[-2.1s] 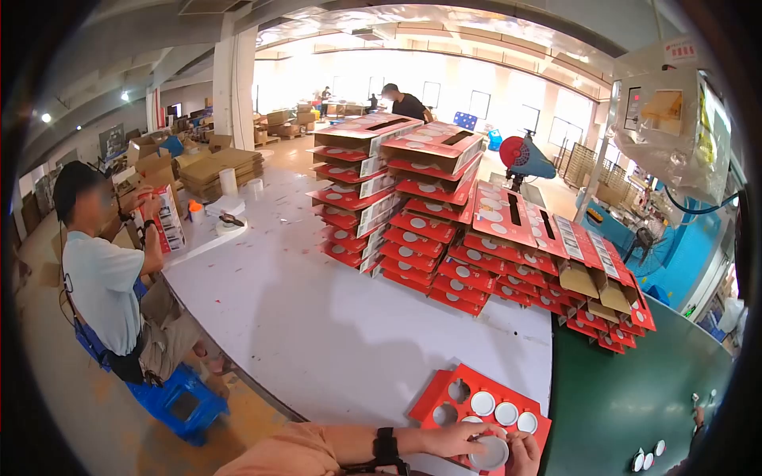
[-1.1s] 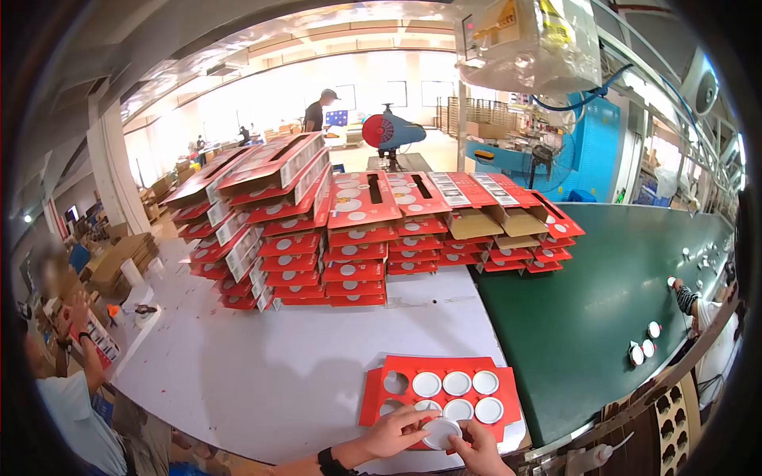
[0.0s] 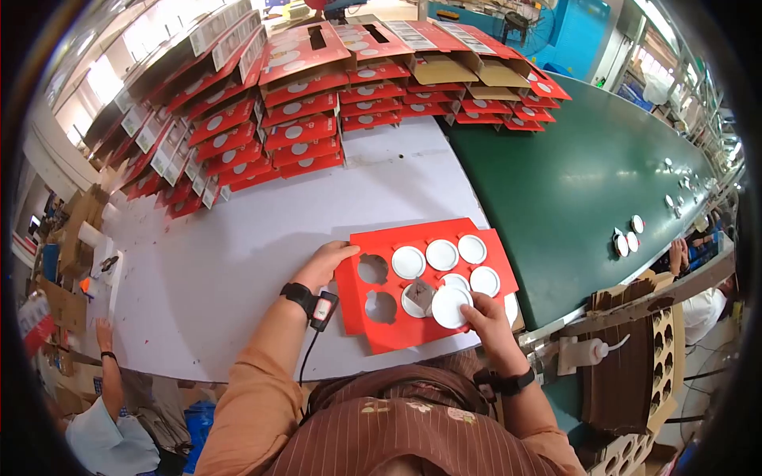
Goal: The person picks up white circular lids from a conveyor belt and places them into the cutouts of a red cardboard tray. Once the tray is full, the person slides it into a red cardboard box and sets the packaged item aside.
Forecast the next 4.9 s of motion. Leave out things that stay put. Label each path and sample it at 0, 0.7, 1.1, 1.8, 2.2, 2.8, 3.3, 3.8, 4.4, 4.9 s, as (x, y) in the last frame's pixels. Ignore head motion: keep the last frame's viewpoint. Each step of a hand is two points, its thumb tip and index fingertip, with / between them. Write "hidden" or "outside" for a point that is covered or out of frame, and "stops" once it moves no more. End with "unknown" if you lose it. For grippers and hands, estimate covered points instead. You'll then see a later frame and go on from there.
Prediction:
red cardboard tray with cutouts: (425, 280) (426, 289) (428, 286) (431, 284) (432, 283) (434, 285) (407, 262) stops
white circular lid: (451, 307) (402, 284) (389, 287) (384, 291) (381, 293) (380, 291) (353, 260) stops
white circular lid: (620, 245) (620, 245) (620, 245) (620, 245) (620, 245) (620, 245) (620, 245) (620, 245) (612, 250) (567, 198)
left hand: (356, 246)/(359, 249) (361, 271)/(372, 266) (362, 276)/(374, 269) (366, 286)/(375, 279) (366, 290)/(375, 279) (366, 295)/(374, 282) (346, 275)/(354, 260) (303, 268)/(301, 257) (294, 276)/(296, 276) (293, 265)/(294, 258)
right hand: (462, 307)/(458, 298) (409, 280)/(414, 273) (395, 285)/(403, 277) (391, 291)/(402, 284) (392, 298)/(394, 284) (390, 329)/(380, 311) (466, 277)/(465, 260) (584, 252)/(590, 259) (613, 249)/(616, 265) (568, 201)/(578, 199)

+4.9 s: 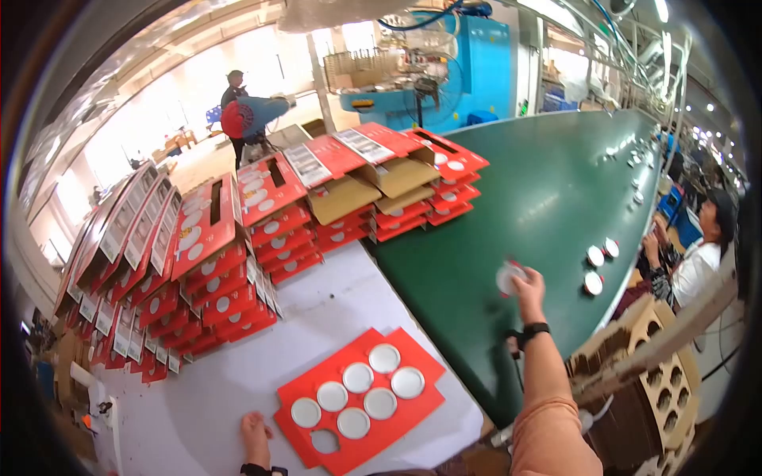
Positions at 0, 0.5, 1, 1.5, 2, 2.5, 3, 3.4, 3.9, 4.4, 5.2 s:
white circular lid: (510, 278) (329, 461) outside outside (337, 454) (330, 448) (330, 448) (336, 448) (338, 447) stops
left hand: (260, 421)/(259, 414) (332, 447)/(328, 424) outside/(364, 456) (361, 472)/(358, 446) (298, 444)/(308, 437) (317, 450)/(319, 436) (320, 454)/(323, 439) (324, 455)/(327, 438) (325, 455)/(330, 440) (325, 455)/(328, 438) (327, 458)/(332, 443)
right hand: (514, 277)/(525, 267) (355, 431)/(358, 400) (369, 474)/(365, 446) (375, 465)/(374, 450) (349, 437)/(355, 429) (339, 434)/(347, 425) (337, 435)/(341, 429) (345, 439)/(351, 428) (345, 440)/(350, 426) (358, 449)/(346, 432) (356, 449)/(357, 433)

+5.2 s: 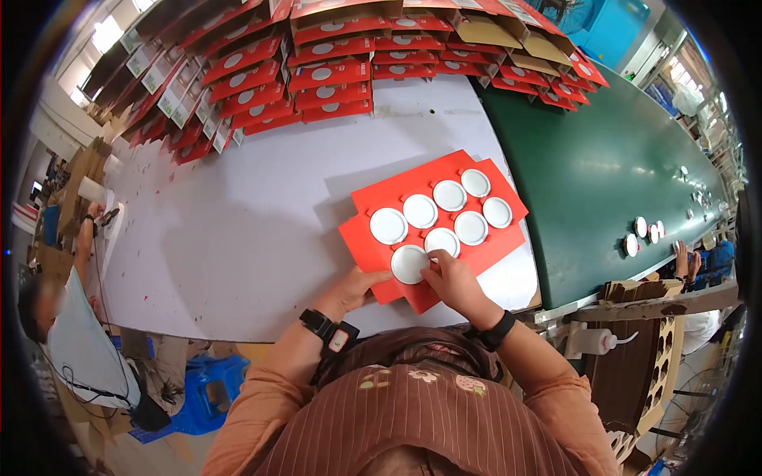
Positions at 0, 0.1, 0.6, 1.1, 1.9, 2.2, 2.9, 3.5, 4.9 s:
white circular lid: (388, 226) (389, 226) (390, 228) (389, 229) (393, 237) (391, 239) (387, 259) (399, 287) (407, 288)
white circular lid: (410, 264) (410, 264) (413, 267) (412, 267) (418, 272) (416, 273) (423, 281) (444, 293) (448, 299)
left hand: (390, 273)/(396, 257) (391, 274)/(396, 256) (392, 277)/(396, 256) (393, 276)/(398, 258) (396, 291)/(402, 276) (352, 238)/(348, 229) (430, 188)/(419, 193) (415, 182)/(414, 187) (419, 161)/(407, 144)
right hand: (426, 269)/(432, 251) (424, 269)/(428, 257) (427, 262)/(426, 250) (429, 276)/(423, 252) (467, 298)/(463, 271) (497, 262)/(508, 252) (467, 206)/(476, 194) (455, 198)/(453, 194) (478, 159)/(477, 170)

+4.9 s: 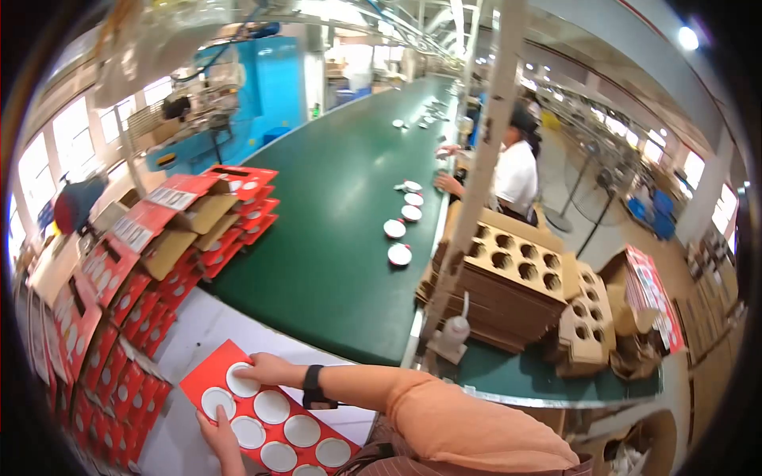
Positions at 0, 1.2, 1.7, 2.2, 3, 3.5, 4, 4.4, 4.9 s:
red cardboard tray with cutouts: (267, 428) (284, 436) (286, 436) (286, 439) (289, 437) (275, 432) (273, 431) (281, 434) (287, 451)
white circular lid: (310, 472) outside outside outside outside (290, 463) (305, 471) outside outside
white circular lid: (333, 452) (339, 459) (338, 459) (335, 463) (339, 452) (307, 436) (305, 434) (333, 446) (340, 453)
red printed cardboard box: (185, 193) (185, 193) (185, 193) (185, 193) (185, 193) (176, 198) (186, 188) (286, 254) (245, 335)
left hand: (216, 408)/(202, 402) (236, 413)/(202, 395) (234, 409)/(207, 401) (234, 414)/(205, 403) (233, 420)/(216, 417) (230, 428)/(219, 424) (229, 426)/(219, 423) (230, 426)/(221, 422) (229, 450)/(222, 448)
right hand: (235, 371)/(248, 369) (260, 396)/(249, 344) (248, 375)/(246, 359) (246, 373)/(247, 366) (243, 310)/(244, 303) (215, 230)/(206, 218) (217, 190)/(214, 186) (356, 235)/(346, 240) (325, 370)/(303, 347)

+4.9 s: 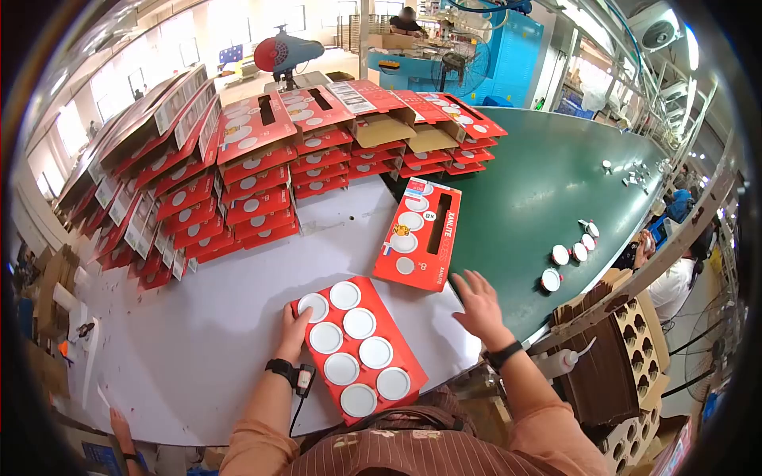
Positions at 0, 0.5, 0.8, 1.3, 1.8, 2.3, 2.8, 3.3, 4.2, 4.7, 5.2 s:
red cardboard tray with cutouts: (352, 347) (369, 345) (389, 344) (394, 343) (397, 343) (397, 346) (381, 343) stops
white circular lid: (358, 400) (364, 401) (372, 398) (372, 396) (371, 392) (371, 381) (370, 389) (369, 397) (368, 391) stops
white circular lid: (393, 383) (402, 390) (411, 395) (412, 395) (410, 395) (404, 390) (401, 391) (409, 394) (408, 387) stops
red printed cardboard box: (419, 234) (417, 218) (405, 228) (401, 234) (405, 238) (401, 240) (375, 243) (373, 247) (373, 260) stops
left hand: (309, 309)/(302, 303) (334, 298)/(324, 288) (365, 290)/(354, 279) (376, 293)/(369, 286) (374, 296)/(352, 287) (372, 291)/(381, 281) (359, 297)/(365, 291) (360, 300)/(368, 293) (359, 340)/(342, 337) (370, 367)/(343, 351) (369, 372)/(339, 351)
right hand: (457, 309)/(458, 278) (421, 253)/(424, 253) (414, 266)/(415, 263) (415, 275)/(418, 275) (429, 285)/(426, 281) (428, 303)/(427, 311) (417, 306)/(416, 309) (416, 303)/(419, 315) (408, 332)/(421, 338) (406, 337)/(421, 342) (408, 349)/(425, 340)

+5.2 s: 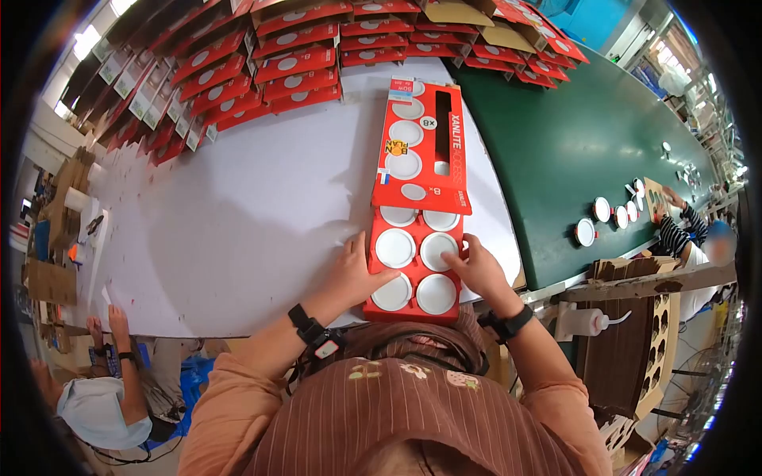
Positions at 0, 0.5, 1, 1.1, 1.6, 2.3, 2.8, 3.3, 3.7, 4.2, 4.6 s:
red cardboard tray with cutouts: (418, 236) (418, 236) (417, 235) (417, 235) (417, 234) (410, 227) (357, 207) (358, 208) (341, 234) (339, 235) (386, 226)
white circular lid: (391, 292) (392, 290) (392, 289) (391, 289) (391, 290) (380, 278) (316, 239) (316, 240) (293, 248) (297, 243) hidden
white circular lid: (436, 294) (435, 294) (433, 294) (433, 294) (435, 293) (424, 286) (355, 257) (354, 261) (320, 281) (323, 276) hidden
red printed cardboard box: (423, 143) (423, 143) (423, 143) (423, 143) (423, 143) (423, 143) (400, 125) (404, 133) (420, 170) (409, 187) (377, 219)
left hand: (396, 270)/(365, 239) (385, 292)/(360, 270) (384, 292)/(359, 274) (385, 292)/(359, 275) (384, 292)/(358, 275) (365, 299)/(349, 301) (287, 249)/(294, 252) (301, 264)/(310, 265) (278, 271)/(278, 259) (281, 258)/(285, 248) (307, 245)/(308, 238)
right hand: (446, 252)/(464, 247) (438, 287)/(461, 283) (440, 273)/(438, 246) (438, 275)/(434, 248) (448, 276)/(451, 248) (444, 265)/(452, 252) (444, 141)/(439, 132) (410, 150)/(427, 151) (425, 191)/(433, 192) (470, 124)/(476, 128) (445, 151)/(449, 147)

